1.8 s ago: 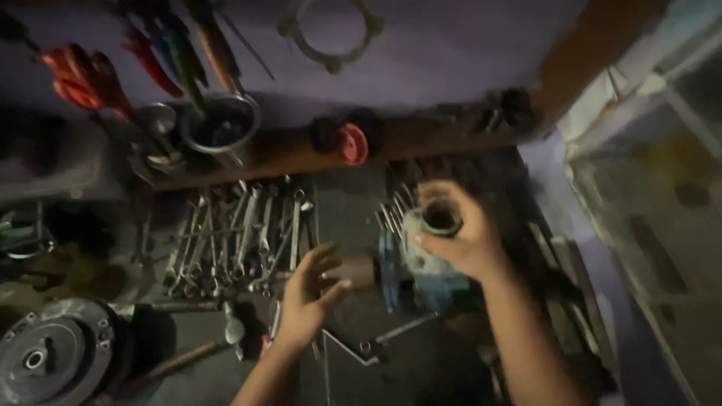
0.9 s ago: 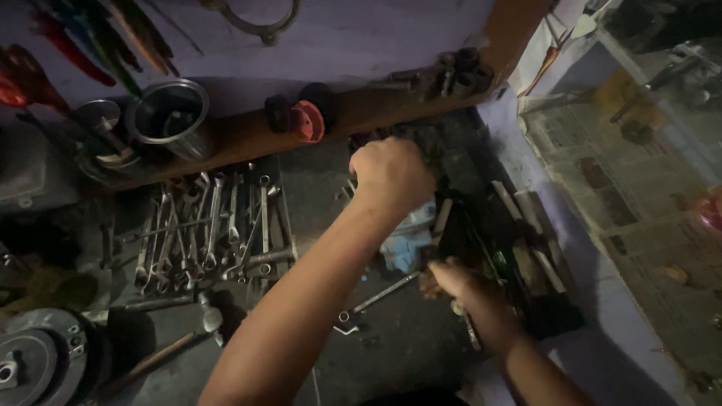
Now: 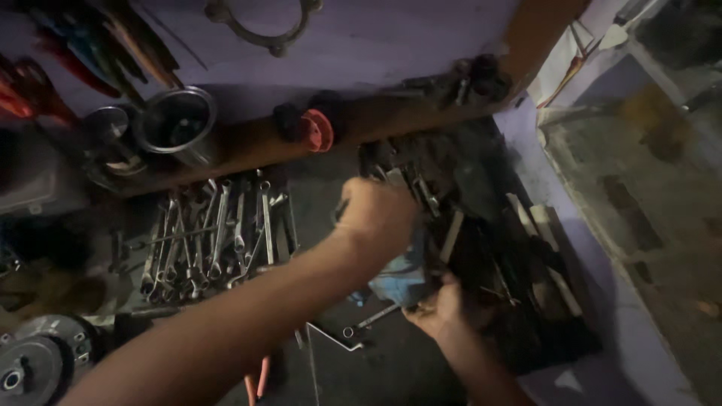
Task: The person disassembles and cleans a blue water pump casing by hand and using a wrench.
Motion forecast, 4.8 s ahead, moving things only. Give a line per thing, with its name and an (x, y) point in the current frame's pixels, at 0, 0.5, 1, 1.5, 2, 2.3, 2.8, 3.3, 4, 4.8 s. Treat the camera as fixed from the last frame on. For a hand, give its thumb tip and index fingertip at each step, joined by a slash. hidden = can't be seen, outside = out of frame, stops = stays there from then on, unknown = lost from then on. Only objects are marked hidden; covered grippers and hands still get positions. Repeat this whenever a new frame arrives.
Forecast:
blue water pump casing with green hose stub: (397, 268) (309, 240) (266, 282) (293, 264) (332, 175) (333, 176) (332, 187) (352, 189) (349, 200) (332, 198)
small brown piece of sandpaper: hidden hidden hidden hidden hidden hidden (440, 321) (438, 311) (422, 243) (365, 234)
left hand: (393, 227)/(385, 220) (179, 223)/(165, 240) (42, 321)/(57, 321) (91, 293)/(88, 295) (188, 168)/(181, 174) (196, 142)/(185, 132) (319, 213)/(277, 118) (326, 234)/(303, 128) (335, 249)/(291, 133) (244, 158)/(255, 128)
right hand: (439, 269)/(420, 270) (383, 255)/(375, 250) (343, 245)/(331, 218) (395, 230)/(384, 227) (419, 160)/(411, 127) (404, 141)/(394, 115) (388, 146)/(381, 125) (438, 304)/(434, 287) (429, 184)/(436, 178) (364, 186)/(351, 154)

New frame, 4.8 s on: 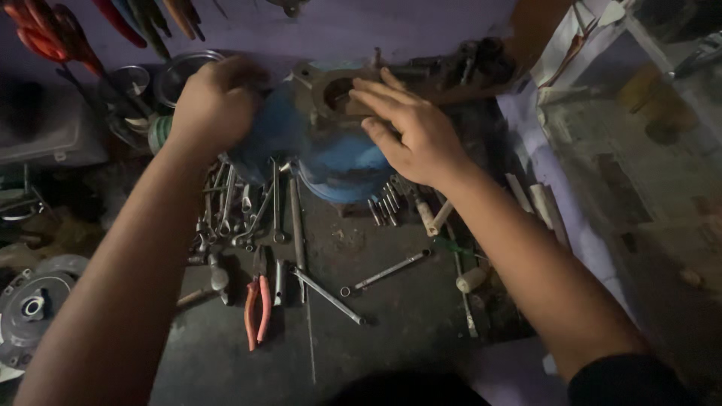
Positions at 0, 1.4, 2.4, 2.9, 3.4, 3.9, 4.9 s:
blue water pump casing with green hose stub: (336, 141) (350, 138) (348, 145) (349, 137) stops
small brown piece of sandpaper: (363, 104) (393, 110) (358, 142) (372, 131) (378, 112) (397, 116) (355, 98)
left hand: (253, 89)/(266, 64) (275, 76)/(285, 71) (288, 78)/(296, 71) (281, 77)/(289, 69) (276, 76)/(285, 72) (272, 79)/(278, 71) (267, 83)/(275, 71)
right hand: (367, 125)/(356, 95) (405, 93)/(396, 90) (393, 126)/(381, 130) (406, 119)/(397, 121) (413, 117)/(402, 123) (420, 110)/(405, 104) (374, 96)/(375, 84)

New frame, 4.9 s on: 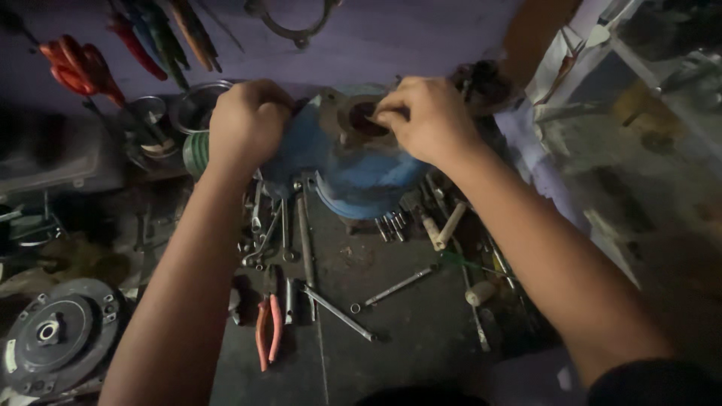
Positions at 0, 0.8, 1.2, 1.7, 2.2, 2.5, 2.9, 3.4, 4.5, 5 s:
small brown piece of sandpaper: (372, 120) (379, 126) (378, 124) (356, 117) (353, 119) (369, 132) (336, 94) (345, 111) (342, 109) (336, 97)
right hand: (380, 118)/(381, 108) (393, 133)/(390, 121) (393, 124)/(385, 116) (356, 122)/(356, 113) (351, 129)/(349, 121) (376, 138)/(374, 130) (340, 100)/(341, 88) (344, 118)/(342, 106) (341, 108)/(344, 99) (331, 93)/(336, 87)

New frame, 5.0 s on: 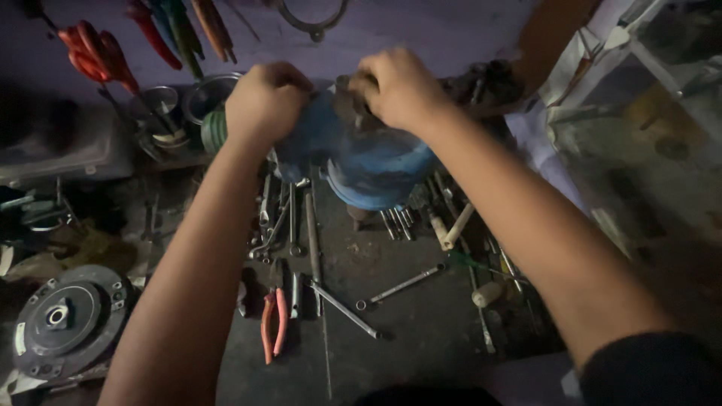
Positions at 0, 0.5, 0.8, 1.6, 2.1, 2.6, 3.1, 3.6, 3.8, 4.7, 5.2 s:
small brown piece of sandpaper: (355, 87) (359, 104) (353, 101) (353, 75) (351, 87) (347, 102) (344, 106) (346, 99) (358, 85) (351, 95) (360, 90)
left hand: (303, 91)/(306, 86) (307, 97)/(310, 88) (297, 94)/(303, 85) (294, 96)/(298, 86) (298, 97)/(297, 90) (291, 97)/(290, 87) (287, 95)/(290, 87) (294, 97)/(294, 89) (295, 98)/(296, 90) (302, 94)/(301, 84) (303, 94)/(301, 87)
right hand: (350, 82)/(355, 76) (359, 106)/(359, 99) (355, 104)/(357, 97) (359, 57)/(362, 53) (348, 91)/(345, 84) (349, 99)/(342, 94) (350, 106)/(343, 103) (353, 95)/(345, 87) (355, 85)/(351, 77) (363, 102)/(357, 94) (367, 94)/(362, 87)

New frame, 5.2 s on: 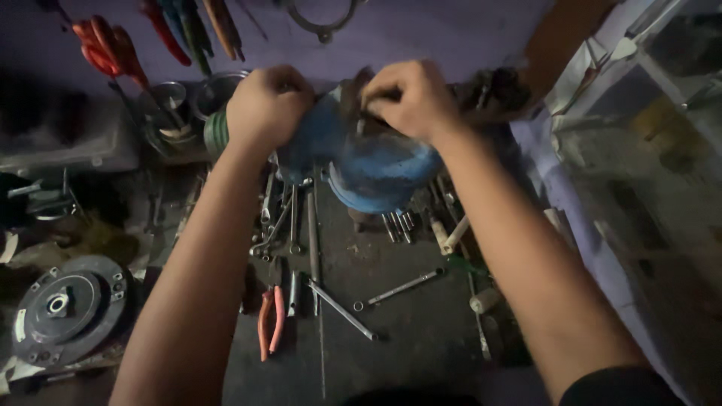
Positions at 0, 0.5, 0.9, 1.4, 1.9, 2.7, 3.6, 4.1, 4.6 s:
small brown piece of sandpaper: (363, 95) (369, 91) (364, 92) (368, 91) (362, 95) (359, 99) (359, 104) (359, 62) (370, 112)
right hand: (370, 99)/(365, 91) (368, 95)/(362, 89) (369, 99)/(362, 94) (368, 98)/(363, 90) (361, 99)/(356, 92) (358, 106)/(354, 99) (358, 104)/(353, 102) (371, 60)/(369, 61) (372, 107)/(374, 106)

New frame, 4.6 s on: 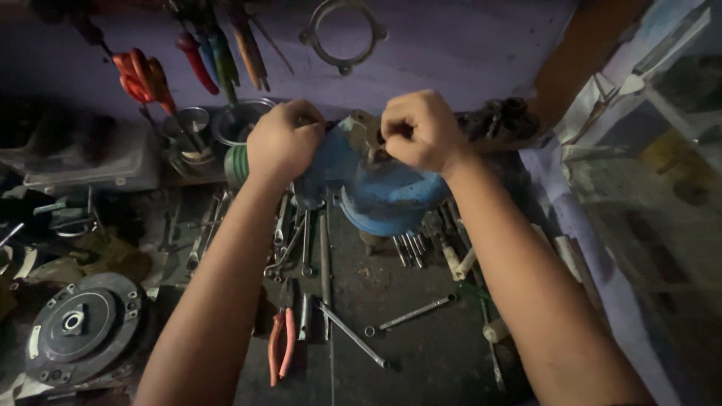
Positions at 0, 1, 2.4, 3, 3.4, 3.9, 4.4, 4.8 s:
small brown piece of sandpaper: (386, 140) (373, 131) (379, 149) (416, 148) (383, 157) (396, 139) (374, 168) (408, 149)
left hand: (319, 128)/(318, 121) (317, 126)/(318, 119) (313, 129)/(314, 120) (306, 132)/(302, 126) (305, 136)/(299, 130) (309, 125)/(307, 119) (311, 128)/(312, 123) (314, 129)/(315, 124)
right hand: (388, 136)/(389, 134) (373, 136)/(369, 132) (386, 151)/(383, 147) (421, 144)/(415, 140) (396, 151)/(392, 151) (401, 145)/(397, 139) (391, 170)/(385, 168) (417, 152)/(413, 145)

